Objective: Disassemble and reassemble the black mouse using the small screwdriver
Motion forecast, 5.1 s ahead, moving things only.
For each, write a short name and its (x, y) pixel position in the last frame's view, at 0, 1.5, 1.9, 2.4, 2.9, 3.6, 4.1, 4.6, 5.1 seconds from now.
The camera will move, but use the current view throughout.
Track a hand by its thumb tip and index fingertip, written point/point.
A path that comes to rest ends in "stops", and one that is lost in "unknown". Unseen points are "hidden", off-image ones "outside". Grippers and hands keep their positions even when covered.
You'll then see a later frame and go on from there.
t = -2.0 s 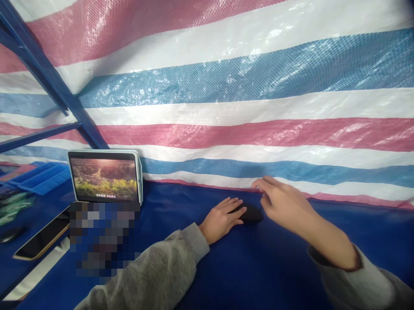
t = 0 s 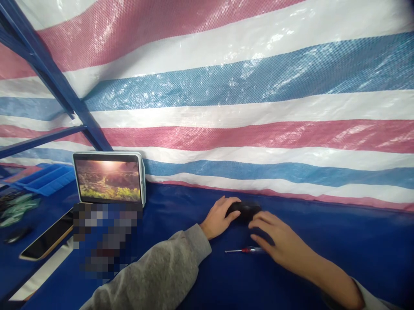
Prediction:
black mouse top shell: (245, 208) (245, 205) (246, 204) (246, 201) stops
black mouse base: (245, 218) (248, 226) stops
green and brown circuit board: hidden (244, 222) (244, 222) (244, 222) (246, 213) (249, 207) stops
left hand: (240, 212)/(242, 202) (234, 206)/(235, 191) (234, 207)/(234, 189) (241, 223)/(242, 213) (244, 217)/(244, 207) (242, 214)/(246, 200) (241, 213)/(245, 197) (246, 217)/(245, 198) (245, 214)/(243, 198)
right hand: (255, 235)/(248, 231) (261, 212)/(257, 199) (261, 211)/(257, 197) (261, 212)/(254, 202) (252, 221)/(250, 205) (257, 215)/(256, 200) (257, 216)/(257, 203) (260, 212)/(259, 222) (257, 215)/(255, 201)

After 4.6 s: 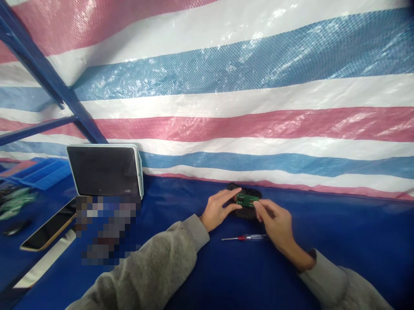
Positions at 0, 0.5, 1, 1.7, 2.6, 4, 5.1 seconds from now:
black mouse top shell: (245, 189) (245, 189) (245, 189) (245, 189) (245, 189) (244, 194) (248, 202)
green and brown circuit board: (246, 200) (246, 198) (246, 197) (247, 195) (242, 206) (241, 210) hidden
left hand: (243, 207)/(242, 190) (242, 204)/(241, 189) (241, 205)/(240, 187) (238, 202)/(240, 188) (237, 208)/(238, 200) (237, 211)/(237, 204) (244, 221)/(240, 187)
right hand: (257, 202)/(255, 212) (253, 206)/(253, 192) (253, 205)/(252, 191) (254, 204)/(255, 192) (266, 201)/(257, 207) (256, 199)/(253, 195) (255, 210)/(246, 191)

